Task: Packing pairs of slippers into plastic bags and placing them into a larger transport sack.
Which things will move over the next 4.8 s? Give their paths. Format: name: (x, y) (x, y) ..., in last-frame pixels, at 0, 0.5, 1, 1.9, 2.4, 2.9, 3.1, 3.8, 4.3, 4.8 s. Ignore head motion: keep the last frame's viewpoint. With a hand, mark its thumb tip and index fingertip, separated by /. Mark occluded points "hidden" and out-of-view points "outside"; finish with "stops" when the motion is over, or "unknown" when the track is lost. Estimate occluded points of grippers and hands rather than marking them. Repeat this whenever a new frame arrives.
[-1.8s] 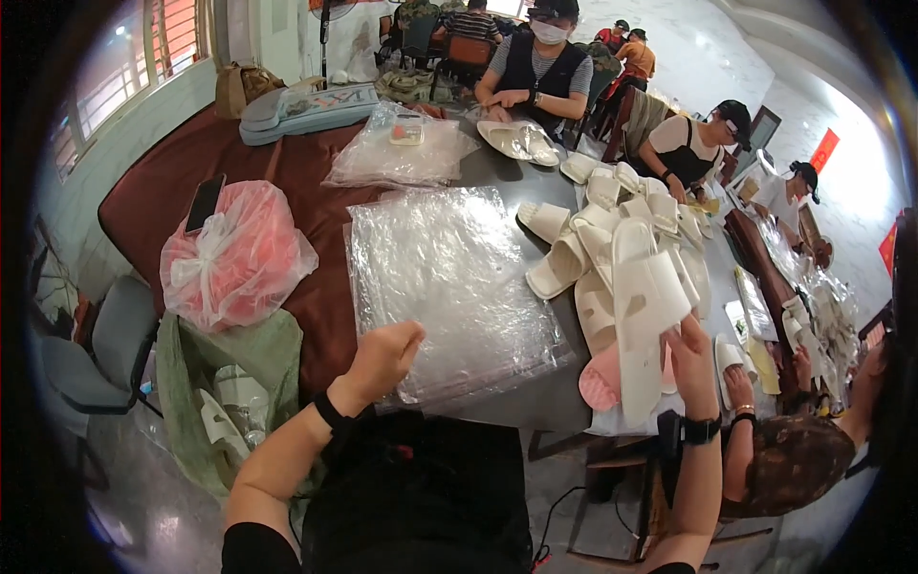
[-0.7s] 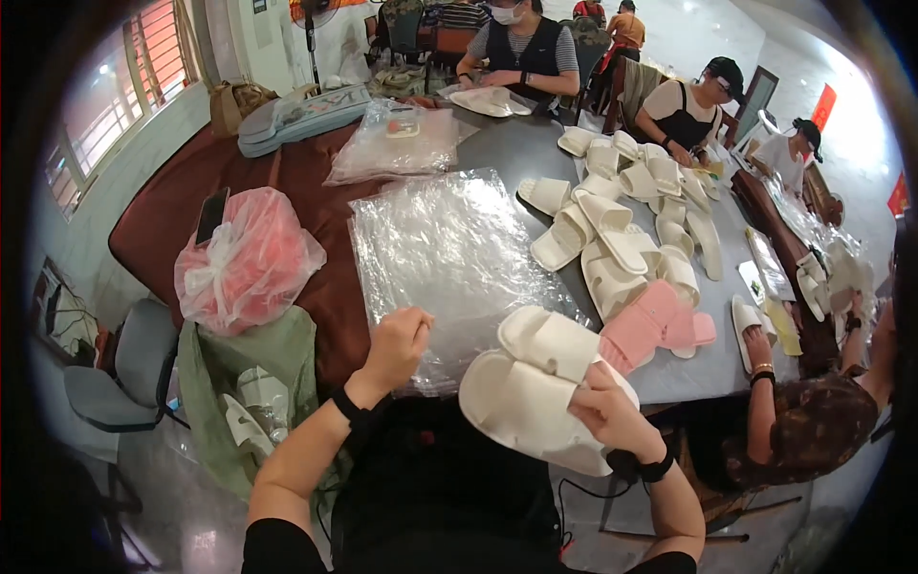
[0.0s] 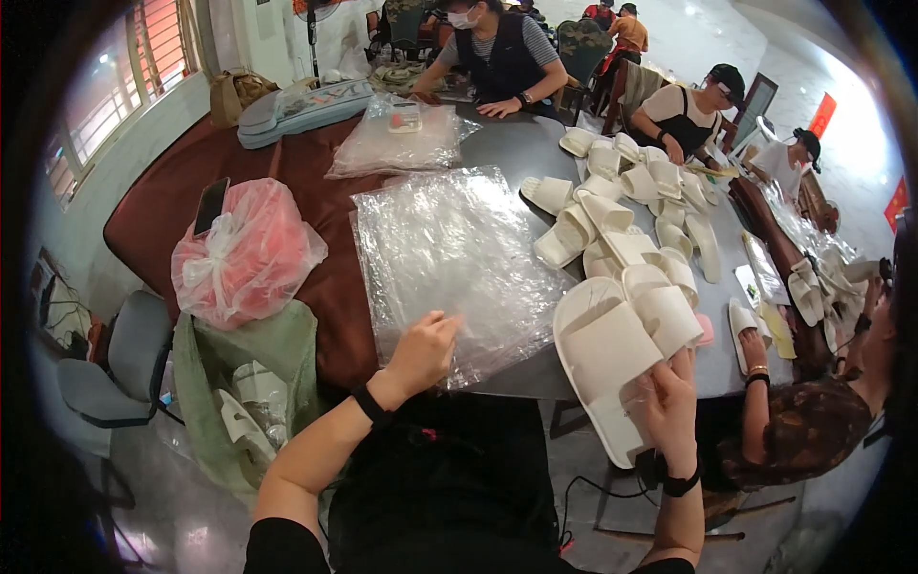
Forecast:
pair of white slippers: (624, 352) (537, 395) (503, 352) (518, 283) (519, 294) (519, 294) (519, 294) (498, 308) (337, 340) (233, 402)
clear plastic bag: (452, 273) (459, 276) (456, 275) (498, 276) (498, 283) (486, 290) (476, 284) (495, 291) (367, 311) (233, 402)
left hand: (450, 342)/(458, 319) (460, 330)/(461, 319) (489, 345)/(497, 318) (478, 360)/(497, 323) (445, 376)/(474, 347) (436, 389)/(456, 381) (431, 384)/(436, 383) (490, 394)/(505, 344) (400, 406)/(386, 353) (270, 441)/(254, 403)
right hand: (645, 384)/(639, 358) (550, 412)/(549, 406) (512, 350)/(509, 346) (473, 302)/(480, 265) (518, 400)/(512, 376) (581, 375)/(573, 368) (574, 362)/(579, 363) (581, 347)/(569, 339) (478, 444)/(436, 410) (344, 419)/(334, 407)

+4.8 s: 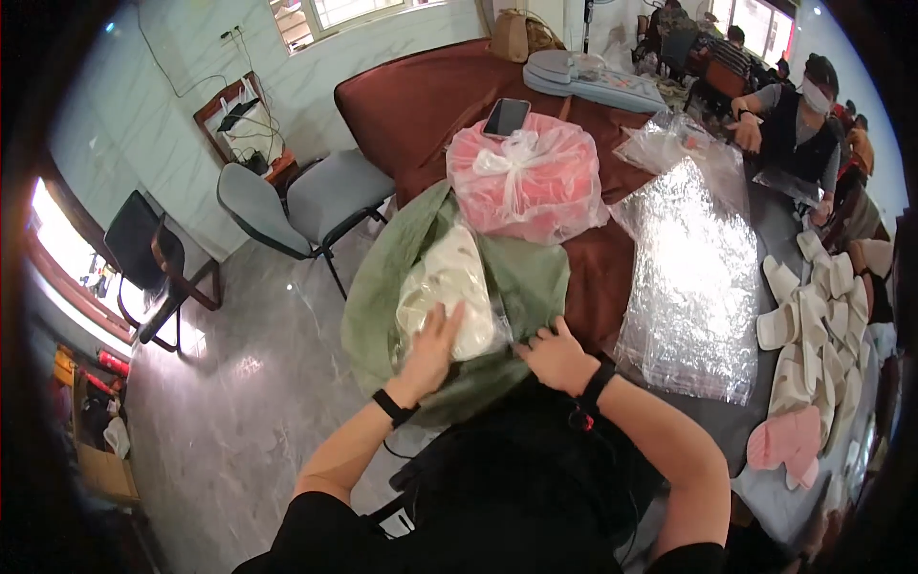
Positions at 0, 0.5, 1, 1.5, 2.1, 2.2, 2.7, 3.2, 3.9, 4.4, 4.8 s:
pair of white slippers: (452, 294) (461, 318) (471, 281) (467, 306) (471, 330) stops
clear plastic bag: (452, 294) (461, 318) (471, 281) (468, 306) (470, 331) stops
green woven sack: (452, 309) (441, 306) (453, 300) (455, 326) (451, 323) (447, 325) (446, 334) (443, 342) (469, 318) (451, 325) (448, 332)
left hand: (443, 345)/(457, 305) (468, 372)/(494, 351) (466, 325)/(489, 299) (468, 346)/(485, 306) (448, 259)/(444, 255) (450, 274)/(447, 267) (416, 432)/(414, 419) (394, 442)/(403, 431) (468, 311)/(474, 278) (437, 303)/(441, 281) (424, 368)/(436, 345)
right hand: (528, 367)/(525, 352) (514, 400)/(519, 403) (527, 403)/(533, 405) (541, 395)/(545, 400) (548, 399)/(551, 384) (528, 389)/(525, 369) (529, 353)/(529, 343) (539, 359)/(540, 350) (542, 424)/(550, 421) (531, 407)/(535, 408) (519, 431)/(521, 430)

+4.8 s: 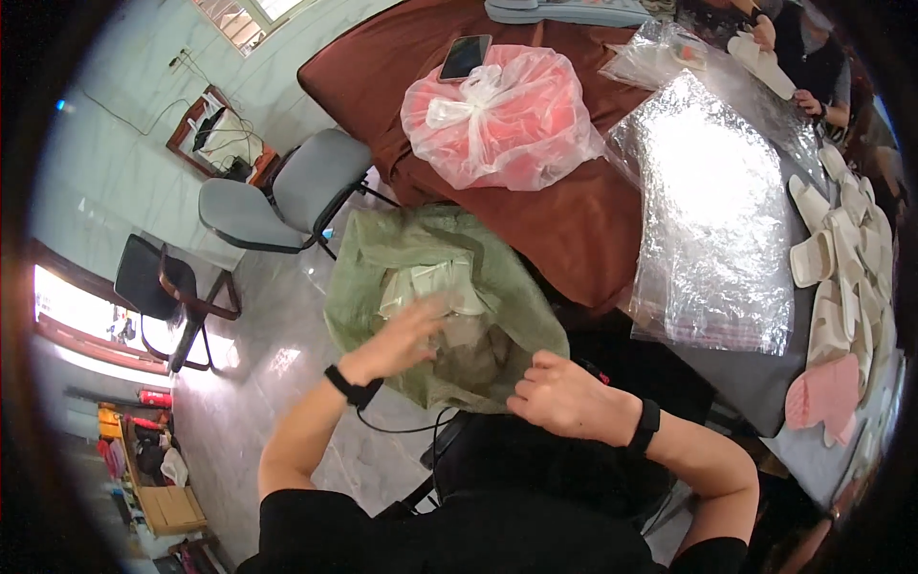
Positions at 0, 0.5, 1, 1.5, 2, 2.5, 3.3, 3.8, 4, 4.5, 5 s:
pair of white textured slippers: hidden hidden (864, 324) (864, 324) (864, 324) (863, 339) (860, 321) (877, 309) (823, 321) (809, 322) (841, 364)
clear plastic bag: (706, 215) (706, 215) (706, 215) (688, 218) (703, 234) (695, 229) (695, 229) (695, 229) (695, 229) (695, 229) (702, 235)
left hand: (428, 345)/(437, 319) (419, 369)/(423, 337) (666, 332)/(710, 294) (614, 164)/(612, 129) (637, 277)/(651, 246) (654, 331)/(685, 288) (669, 324)/(691, 297) (651, 340)/(683, 296) (649, 338)/(680, 295) (657, 323)/(688, 301) (679, 291)/(683, 279)
right hand: (531, 408)/(534, 405) (547, 387)/(522, 369) (703, 342)/(710, 295) (709, 321)/(724, 276) (829, 297)/(836, 274) (862, 315)/(863, 317) (845, 330)/(852, 316) (873, 328)/(876, 305) (814, 337)/(814, 319) (789, 321)/(790, 318) (825, 396)/(839, 368)

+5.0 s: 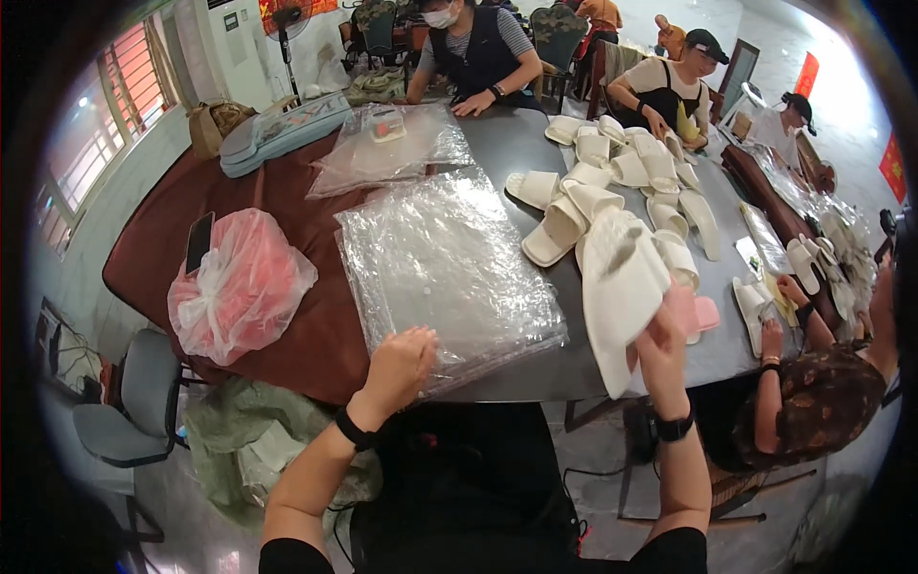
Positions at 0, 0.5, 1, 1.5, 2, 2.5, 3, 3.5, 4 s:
pair of white textured slippers: (624, 294) (600, 344) (598, 358) (526, 293) (515, 300) (560, 350) (532, 383) (480, 324) (476, 276)
clear plastic bag: (450, 280) (444, 281) (451, 282) (402, 270) (422, 276) (426, 274) (447, 274) (454, 286) (460, 275)
left hand: (428, 348)/(431, 334) (437, 330)/(437, 327) (402, 310)/(416, 308) (406, 342)/(423, 339) (382, 376)/(400, 351) (437, 374)/(445, 338) (451, 350)/(458, 337) (484, 364)/(502, 341) (486, 385)/(506, 360)
right hand: (628, 329)/(627, 298) (620, 387)/(614, 348) (613, 400)/(609, 365) (514, 323)/(517, 301) (502, 316)/(499, 304) (582, 391)/(575, 348) (525, 421)/(524, 403) (477, 348)/(475, 330) (459, 302)/(462, 272)

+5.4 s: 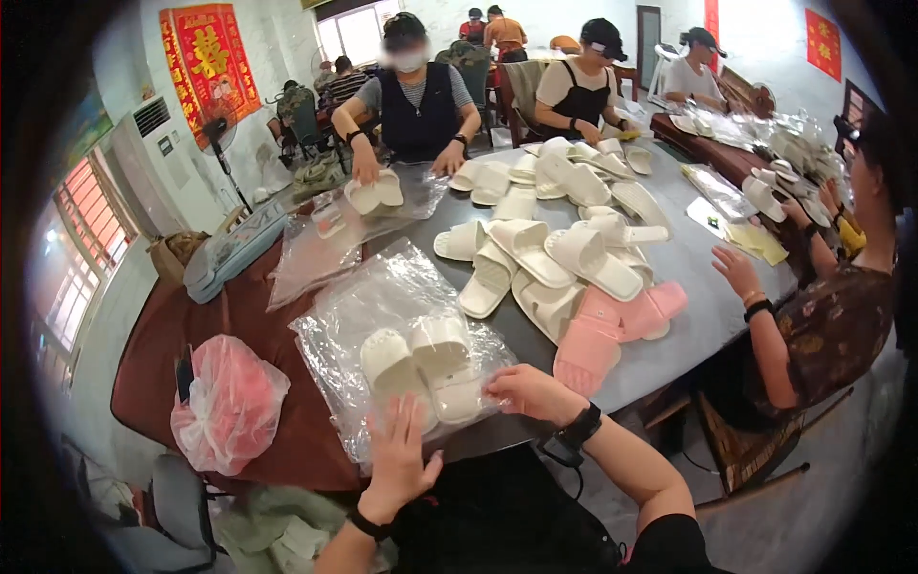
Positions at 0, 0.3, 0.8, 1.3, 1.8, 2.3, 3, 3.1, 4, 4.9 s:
pair of white textured slippers: (422, 373) (388, 379) (177, 518) outside (289, 566) (341, 546) hidden hidden (315, 531) hidden
clear plastic bag: (409, 359) (384, 369) (181, 527) outside (292, 562) (339, 544) hidden hidden (315, 528) hidden
green woven sack: (294, 531) (294, 531) (294, 531) (298, 549) (275, 552) (262, 550) (287, 505) (293, 509) (299, 544) (287, 528)
left hand: (424, 448)/(414, 405) (402, 436)/(398, 403) outside/(209, 553) outside (307, 570)/(313, 551) (328, 535)/(321, 531) (325, 517)/(328, 506) (323, 519)/(326, 508) (254, 516)/(228, 495) (406, 454)/(407, 421)
right hand: (491, 391)/(485, 388) (451, 422)/(432, 413) (407, 542)/(366, 528) (417, 534)/(416, 533) (383, 554)/(383, 550) (363, 556)/(369, 552) (347, 503)/(349, 500) (360, 501)/(362, 498) (410, 506)/(415, 504) (605, 252)/(604, 250)

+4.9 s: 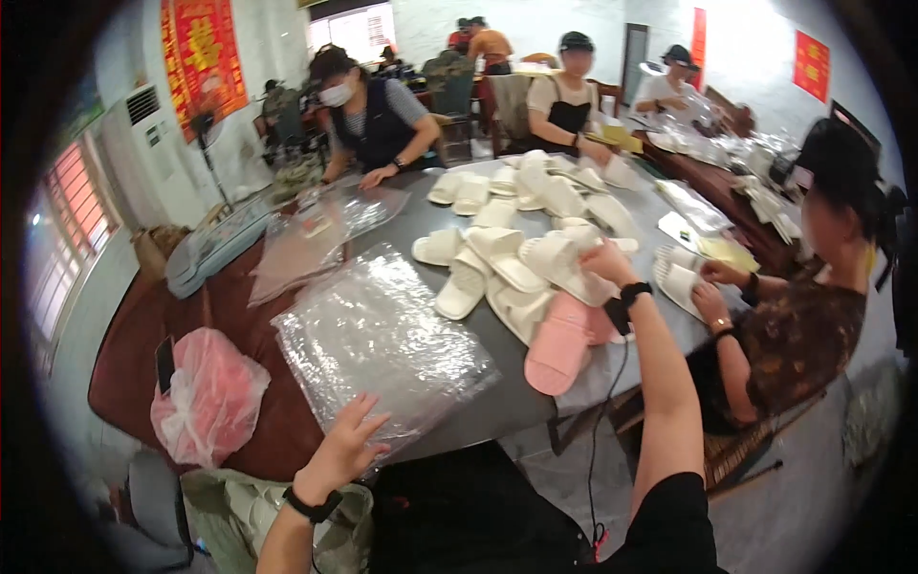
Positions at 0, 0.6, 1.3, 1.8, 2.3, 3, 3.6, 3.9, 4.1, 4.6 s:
pair of white textured slippers: (568, 263) (556, 265) (527, 331) (465, 408) (407, 342) (403, 355) stops
clear plastic bag: (384, 349) (384, 349) (386, 351) (384, 351) (396, 352) (394, 364) (390, 367) (393, 361) (393, 352) (388, 351)
left hand: (388, 449)/(391, 415) (409, 449)/(406, 412) (387, 442)/(416, 423) (399, 430)/(414, 385) (416, 437)/(443, 395) (392, 456)/(404, 441) (370, 459)/(381, 445) (355, 448)/(363, 440) (352, 429)/(364, 429) (391, 434)/(385, 391)
right hand: (587, 263)/(586, 260) (558, 270)/(556, 267) (561, 349)/(543, 325) (463, 425)/(455, 413) (400, 358)/(402, 343) (522, 365)/(509, 354) (512, 417)/(483, 406) (497, 425)/(469, 404) (490, 395)/(488, 389) (474, 368)/(472, 365)

